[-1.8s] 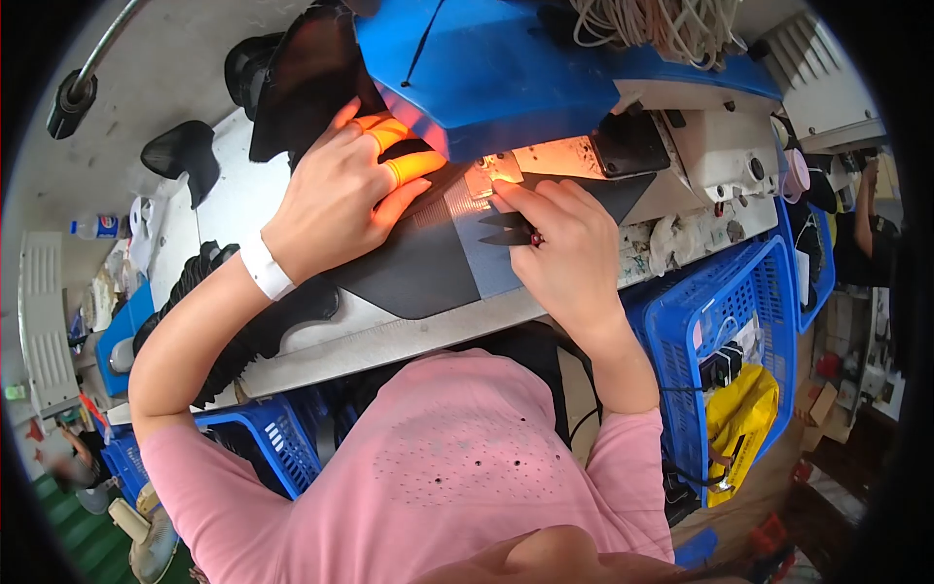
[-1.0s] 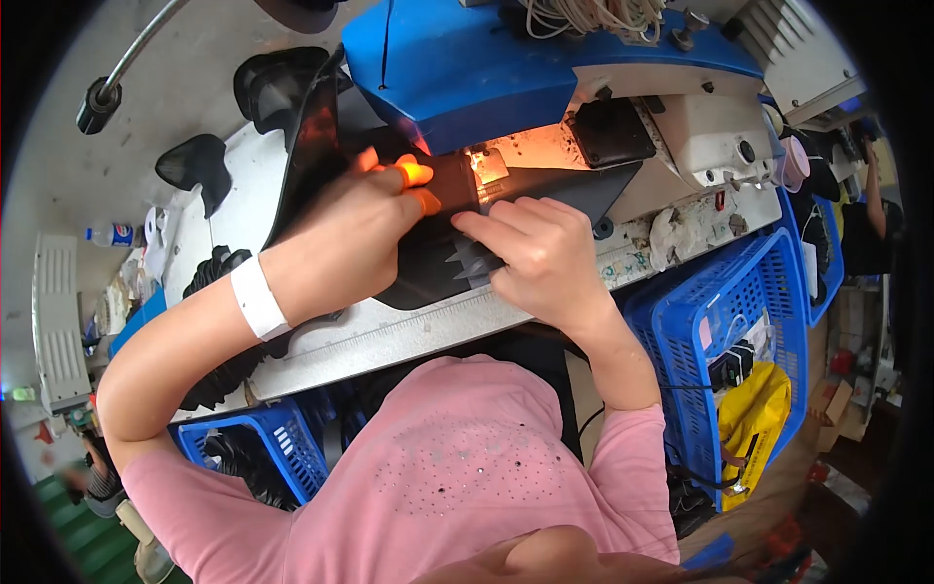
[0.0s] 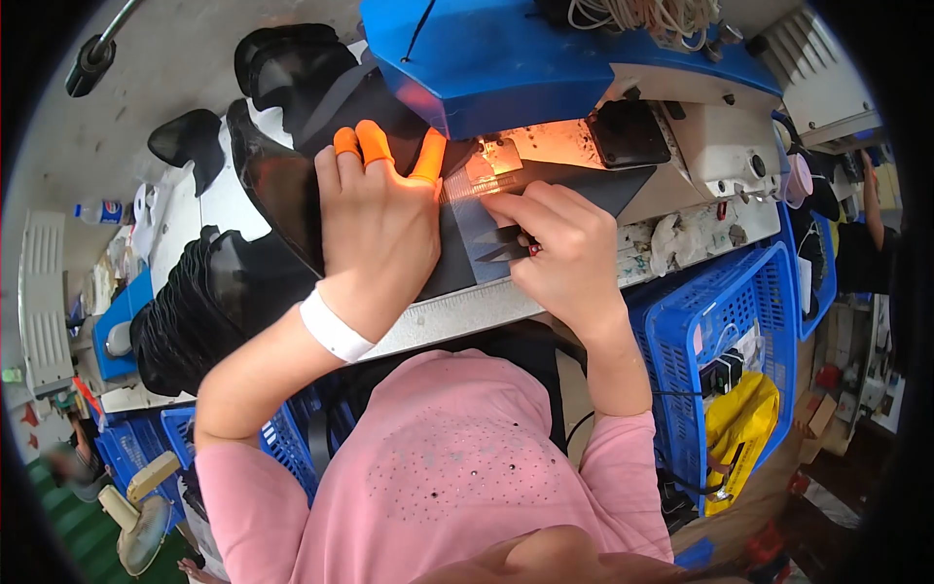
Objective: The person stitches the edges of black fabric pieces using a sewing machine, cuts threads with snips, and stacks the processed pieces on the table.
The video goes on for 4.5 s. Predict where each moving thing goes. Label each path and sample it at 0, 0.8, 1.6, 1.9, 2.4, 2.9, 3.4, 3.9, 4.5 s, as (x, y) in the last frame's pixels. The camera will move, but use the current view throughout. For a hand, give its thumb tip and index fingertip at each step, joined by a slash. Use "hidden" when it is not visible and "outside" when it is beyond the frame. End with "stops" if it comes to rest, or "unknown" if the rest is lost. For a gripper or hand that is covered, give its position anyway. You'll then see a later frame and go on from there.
thread snips: (511, 245) (502, 186) (486, 174) (493, 172) (490, 172) (493, 175) (523, 201) (504, 231) (490, 198)
black fabric piece: (321, 190) (283, 181) (217, 289) (207, 286) (249, 286) (253, 263) stops
black fabric piece: hidden hidden hidden hidden hidden (294, 84) (242, 125) (333, 149) (330, 138)
left hand: (423, 193)/(405, 176) (428, 176)/(392, 161) (326, 293)/(312, 261) (324, 259)/(308, 235) (327, 251)/(322, 222) (341, 142)/(340, 131) (278, 151)/(259, 143) (419, 246)/(442, 198) (439, 201)/(446, 164)
right hand: (522, 236)/(497, 209) (521, 212)/(522, 168) (493, 189)/(500, 166) (491, 189)/(498, 159) (493, 189)/(498, 156) (493, 187)/(499, 156) (514, 208)/(520, 191) (516, 243)/(492, 199) (499, 199)/(489, 161)

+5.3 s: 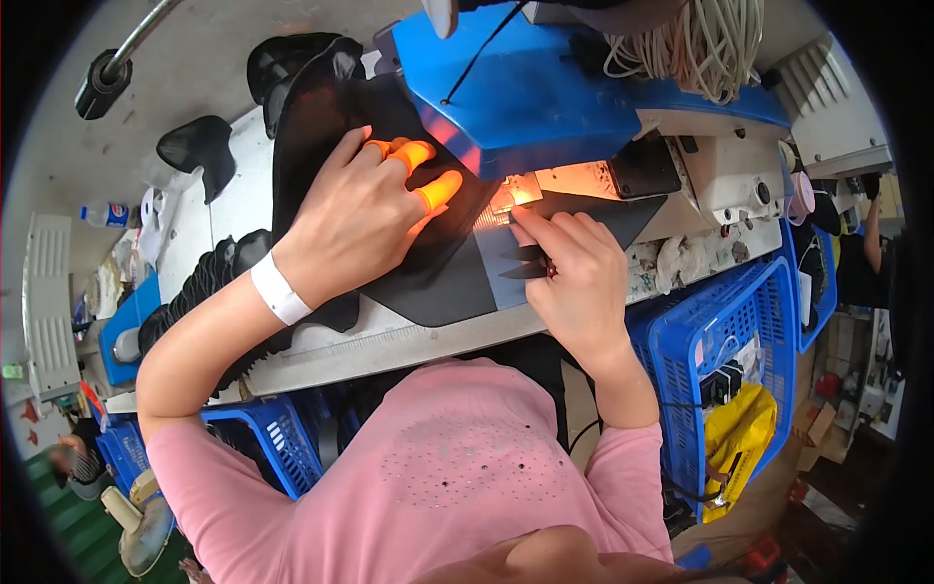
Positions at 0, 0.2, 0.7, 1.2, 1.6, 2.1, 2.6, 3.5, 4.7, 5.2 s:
thread snips: (531, 264) (527, 282) (521, 285) (526, 273) (535, 280) (531, 280) (520, 223) (496, 306) (483, 345) (483, 342)
black fabric piece: (358, 153) (360, 172) (392, 189) (375, 155) (362, 181) (382, 247) (358, 237) (315, 297) (411, 362) (416, 360)
left hand: (422, 209)/(447, 183) (432, 214)/(440, 185) (401, 261)/(459, 221) (430, 225)/(464, 180) (427, 209)/(424, 195) (444, 239)/(437, 246) (444, 237)/(404, 243) (430, 326)/(408, 251) (424, 335)/(425, 330) (422, 328)/(425, 330)
right hand: (539, 262)/(521, 226) (535, 285)/(507, 236) (540, 282)/(510, 251) (540, 265)/(518, 229) (545, 275)/(526, 238) (547, 274)/(528, 242) (540, 254)/(538, 208) (500, 299)/(460, 258) (454, 344)/(456, 331) (452, 342)/(454, 330)

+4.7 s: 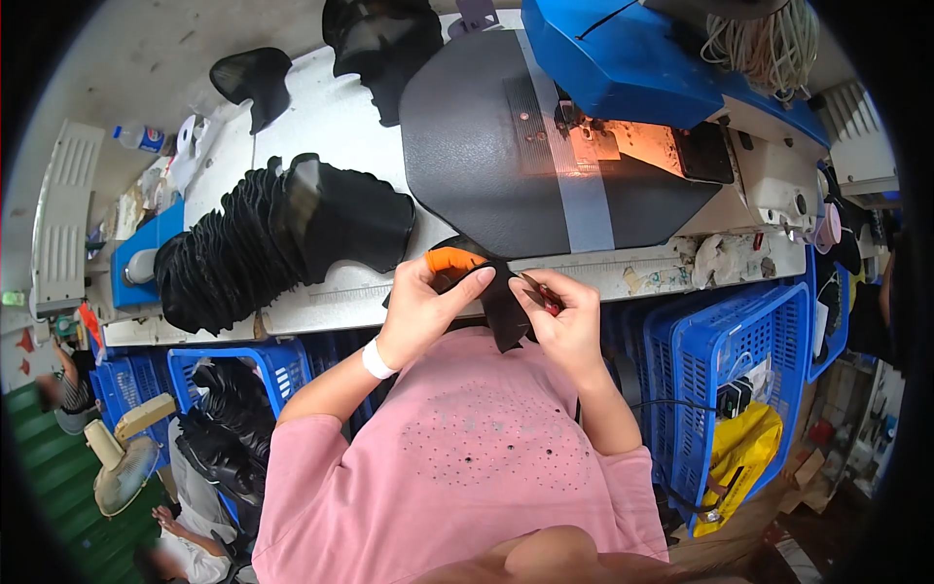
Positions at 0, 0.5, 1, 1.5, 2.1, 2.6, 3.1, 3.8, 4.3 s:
thread snips: (541, 295) (543, 291) (552, 302) (575, 326) (654, 280) (725, 526) (712, 379) (675, 269) (606, 209)
black fabric piece: (482, 289) (488, 286) (480, 292) (325, 232) (328, 210) (322, 198) stops
black fabric piece: hidden hidden hidden (381, 42) (381, 42) (381, 42) (380, 34) (380, 32) (457, 99)
left hand: (486, 273)/(485, 271) (487, 265)/(487, 269) (497, 318)/(500, 273) (397, 279)/(403, 248) (385, 208)/(373, 179) (417, 142)/(414, 122) (421, 122)/(419, 110) (378, 50)/(370, 58) (534, 214)/(532, 197)
right hand: (512, 290)/(516, 277) (511, 286)/(515, 275) (516, 300)/(522, 284) (531, 306)/(529, 285) (618, 248)/(603, 220) unknown

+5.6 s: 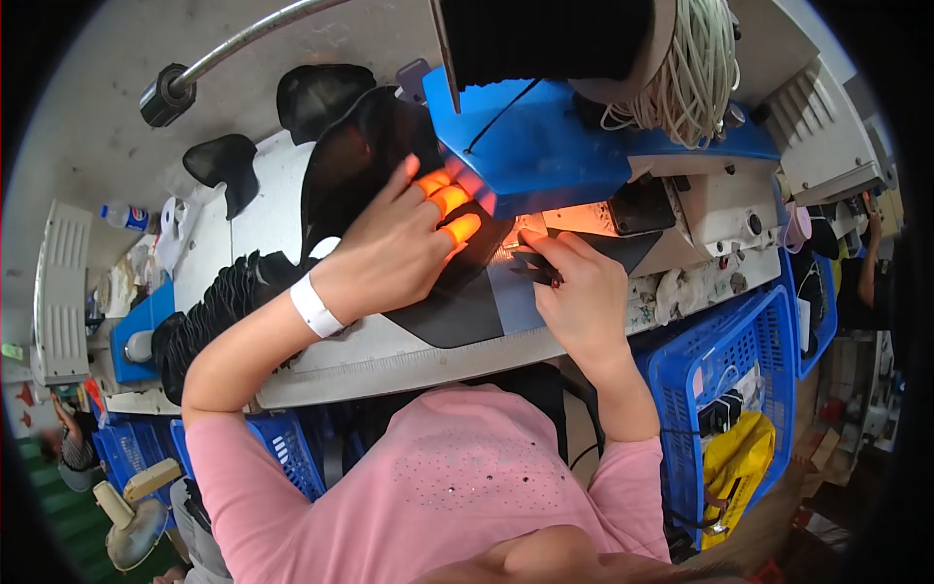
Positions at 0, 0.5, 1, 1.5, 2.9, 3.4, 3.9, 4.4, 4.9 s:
thread snips: (539, 267) (538, 311) (530, 310) (533, 294) (544, 274) (506, 222) (527, 244) (524, 240) (535, 255)
black fabric piece: (372, 175) (378, 218) (404, 212) (378, 186) (380, 259) (374, 264) (293, 303) (328, 308) (328, 308)
small stack of black fabric pieces: (321, 98) (321, 98) (321, 98) (321, 98) (321, 98) (321, 98) (321, 98) (321, 98) (329, 118)
left hand: (447, 245)/(465, 222) (463, 250)/(472, 221) (423, 287)/(475, 253) (441, 249)/(467, 212) (473, 253)/(437, 260) (465, 274)/(433, 258) (340, 329)/(358, 297) (378, 178)/(368, 157) (325, 100)/(281, 75)
right hand: (546, 277)/(529, 238) (542, 312)/(516, 277) (544, 301)/(520, 276) (547, 287)/(528, 258) (542, 290)/(548, 252) (516, 246)/(527, 236) stops

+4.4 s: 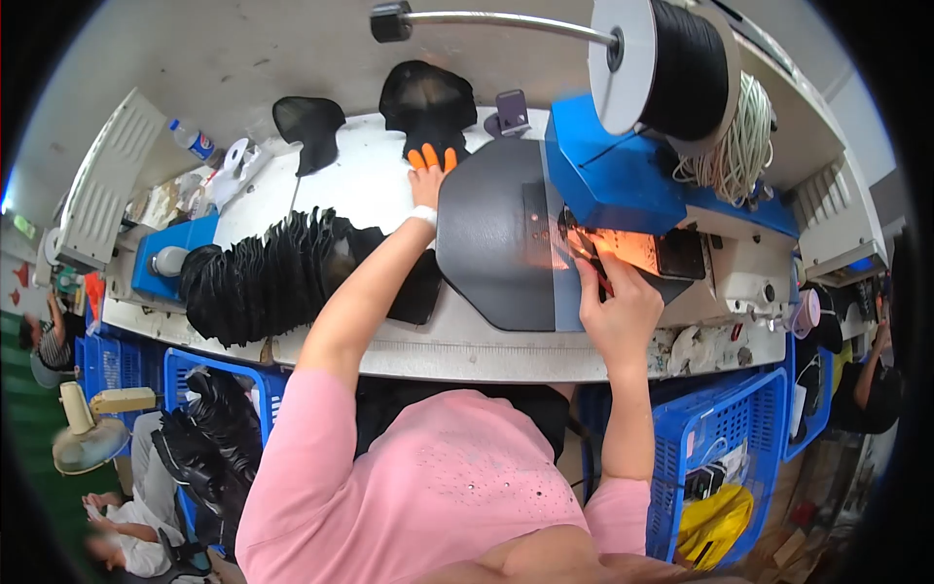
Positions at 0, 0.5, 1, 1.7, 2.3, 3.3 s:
thread snips: (590, 255) (596, 269) (595, 268) (596, 268) (612, 283) (586, 278)
black fabric piece: (309, 128) (309, 128) (309, 128) (332, 107) (451, 173) (483, 206)
small stack of black fabric pieces: (428, 108) (432, 114) (402, 149) (401, 139) stops
left hand: (456, 182)/(450, 161) (428, 98)/(394, 62) (376, 149)/(381, 107) (324, 135)/(323, 127) (461, 257)/(503, 234) (532, 282)/(553, 250)
right hand: (584, 263)/(597, 251) (584, 261)/(594, 254) (584, 259)/(594, 249) (585, 261)/(595, 248) (594, 283)/(601, 272) (589, 290)/(585, 252)

